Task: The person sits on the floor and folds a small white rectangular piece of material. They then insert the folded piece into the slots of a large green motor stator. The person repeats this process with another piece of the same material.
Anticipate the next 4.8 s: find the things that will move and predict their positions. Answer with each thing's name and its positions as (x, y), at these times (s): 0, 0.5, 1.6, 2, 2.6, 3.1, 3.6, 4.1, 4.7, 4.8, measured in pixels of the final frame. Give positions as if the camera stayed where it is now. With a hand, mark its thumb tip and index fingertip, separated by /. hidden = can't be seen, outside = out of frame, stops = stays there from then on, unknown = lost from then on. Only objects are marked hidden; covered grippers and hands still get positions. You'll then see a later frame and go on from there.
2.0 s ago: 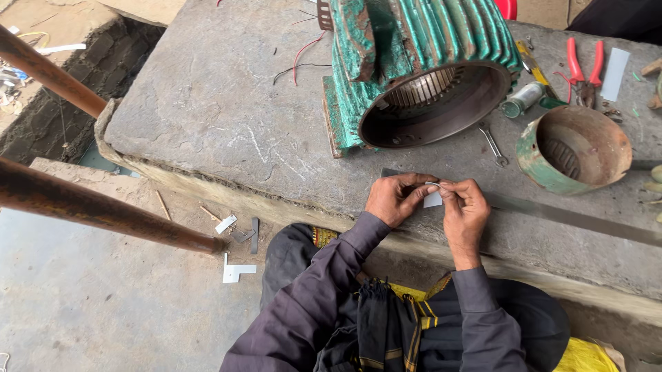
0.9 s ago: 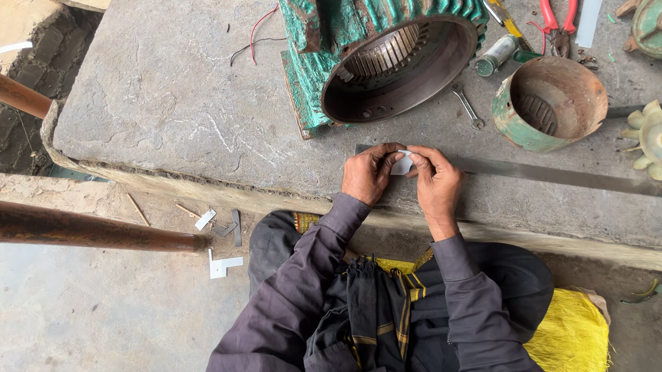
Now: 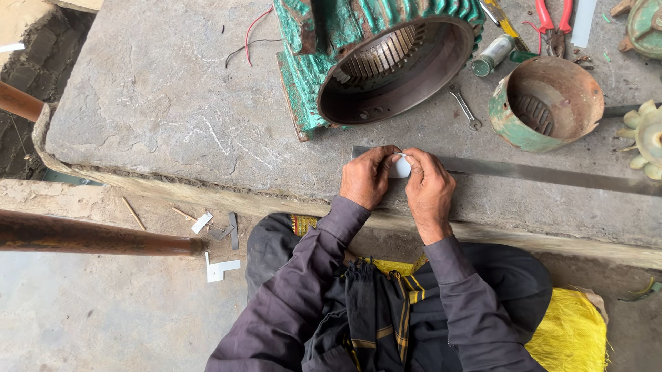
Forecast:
right hand: (411, 155)/(409, 151) (410, 154)/(410, 150) (409, 156)/(410, 152) (406, 158)/(407, 153) (409, 157)/(406, 154) (406, 158)/(404, 156) (412, 156)/(405, 156) (417, 155)/(414, 145) (402, 166)/(399, 160) (401, 167)/(399, 162)

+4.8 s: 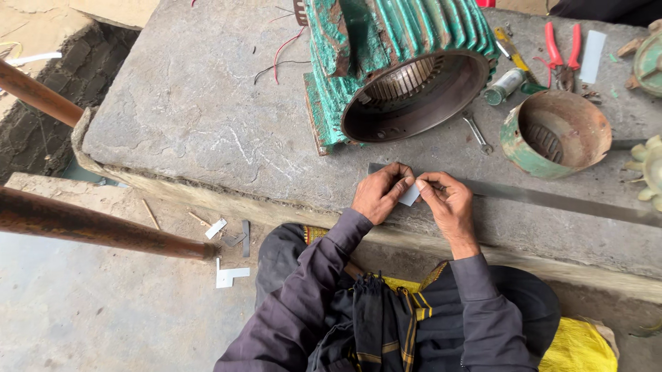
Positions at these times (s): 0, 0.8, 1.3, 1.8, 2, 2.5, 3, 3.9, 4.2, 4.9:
small white rectangular sheet: (410, 193) (404, 190) (407, 193) (410, 195) (412, 194) (412, 194) (414, 194) (422, 181) (418, 177) (420, 184)
left hand: (409, 179)/(409, 177) (403, 172)/(404, 172) (413, 186)/(406, 184) (411, 181)/(413, 179) (411, 180)/(412, 180) (410, 184)/(407, 183) (408, 183)/(411, 182) (412, 183)/(415, 174) (403, 173)/(405, 159) (410, 181)/(410, 177)
right hand: (418, 184)/(416, 180) (430, 184)/(424, 188) (419, 187)/(417, 181) (423, 186)/(421, 182) (426, 186)/(422, 182) (428, 185)/(425, 180) (430, 185)/(424, 182) (439, 177)/(436, 172) (434, 183)/(436, 184) (427, 181)/(426, 178)

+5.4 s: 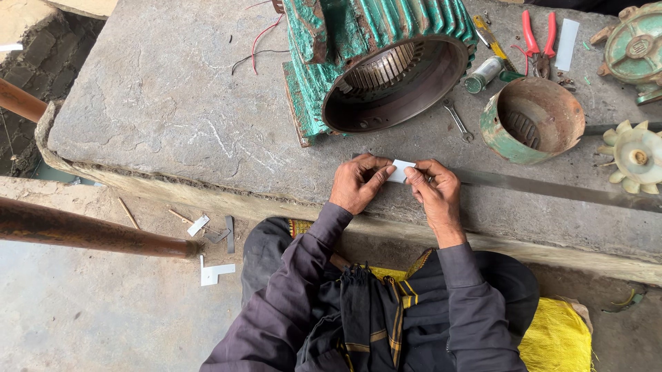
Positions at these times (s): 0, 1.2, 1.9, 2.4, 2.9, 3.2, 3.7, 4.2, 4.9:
small white rectangular sheet: (400, 172) (396, 182) (397, 176) (394, 180) (391, 182) (386, 202) (340, 277) (359, 258) (396, 176)
left hand: (392, 170)/(390, 164) (397, 171)/(395, 162) (393, 171)/(395, 160) (393, 171)/(396, 163) (389, 171)/(394, 164) (395, 175)/(396, 167) (331, 206)/(332, 200) (332, 215)/(334, 206) (395, 162)/(393, 158)
right hand: (409, 172)/(408, 169) (405, 173)/(407, 170) (400, 177)/(403, 166) (406, 167)/(403, 165) (401, 173)/(400, 169) (402, 174)/(402, 167) (371, 254)/(372, 245) (364, 255)/(361, 247) (398, 165)/(401, 166)

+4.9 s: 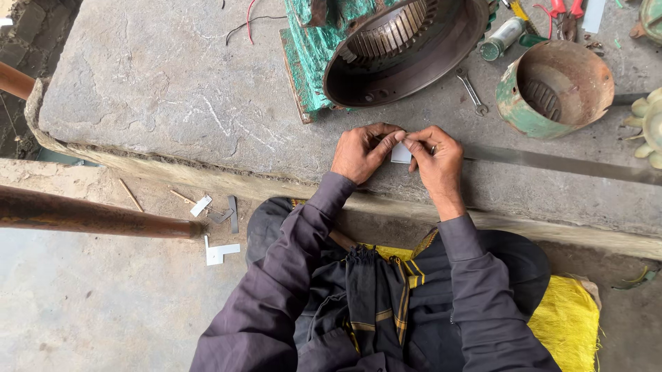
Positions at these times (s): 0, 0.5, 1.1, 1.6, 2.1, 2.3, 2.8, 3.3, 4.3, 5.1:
left hand: (401, 137)/(399, 132) (398, 138)/(396, 129) (398, 140)/(398, 132) (398, 141)/(398, 133) (397, 141)/(398, 135) (396, 141)/(398, 135) (389, 137)/(394, 133) (392, 142)/(393, 138) (392, 145)/(392, 143) (395, 145)/(395, 145)

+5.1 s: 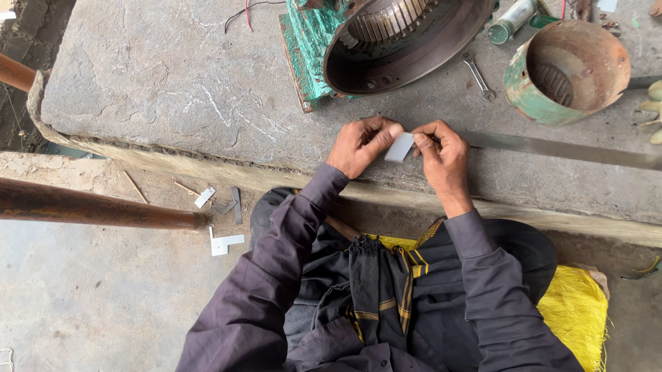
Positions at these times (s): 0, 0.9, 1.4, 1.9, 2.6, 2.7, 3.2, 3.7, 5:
small white rectangular sheet: (399, 147) (347, 150) (349, 150) (344, 150) (353, 154) (354, 154) (356, 154) (353, 153) (353, 142)
long steel ruler: (528, 146) (518, 137) (515, 154) (511, 152) (513, 154) (513, 153) (510, 152) (520, 164) (514, 150)
left hand: (396, 133)/(396, 133) (363, 174)/(359, 151) (368, 200)/(364, 146) (365, 201)/(361, 145) (377, 200)/(369, 149) (381, 200)/(369, 150) (386, 205)/(369, 155) (381, 195)/(364, 147) (343, 153)/(334, 98)
right hand: (416, 132)/(414, 135) (387, 132)/(373, 112) (381, 133)/(378, 121) (367, 139)/(365, 124) (371, 146)/(366, 133) (371, 146)/(366, 134) (371, 141)/(365, 130) (374, 130)/(375, 117) (374, 140)/(370, 128)

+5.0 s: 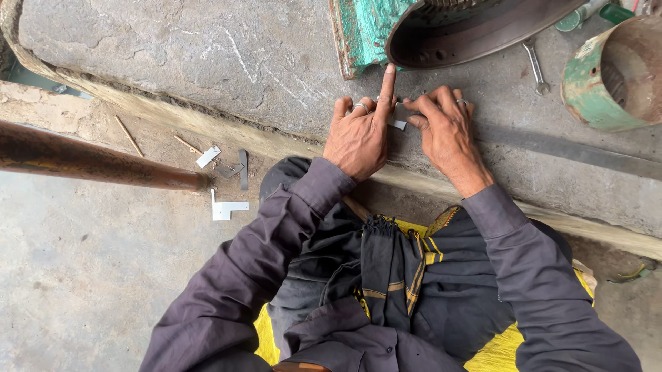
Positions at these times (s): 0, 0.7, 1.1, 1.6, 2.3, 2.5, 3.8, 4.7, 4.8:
small white rectangular sheet: (393, 120) (390, 124) (388, 126) (394, 123) (397, 125) (397, 128) (390, 128) (387, 128) (384, 138)
long steel ruler: (564, 150) (568, 162) (576, 167) (577, 162) (564, 149) (561, 154) (566, 161) (551, 164) (552, 161)
left hand: (376, 131)/(385, 68) (383, 126)/(395, 66) (388, 126)/(393, 114) (400, 125)/(394, 111) (389, 122)/(384, 96) (391, 126)/(384, 97) (402, 164)/(401, 137) (412, 176)/(399, 136) (397, 170)/(402, 139)
right hand: (410, 120)/(408, 106) (409, 132)/(406, 121) (429, 125)/(430, 118) (423, 119)/(418, 108) (416, 120)/(415, 111) (417, 121)/(413, 113) (411, 130)/(413, 119) (409, 104)/(411, 101) (421, 99)/(422, 93)

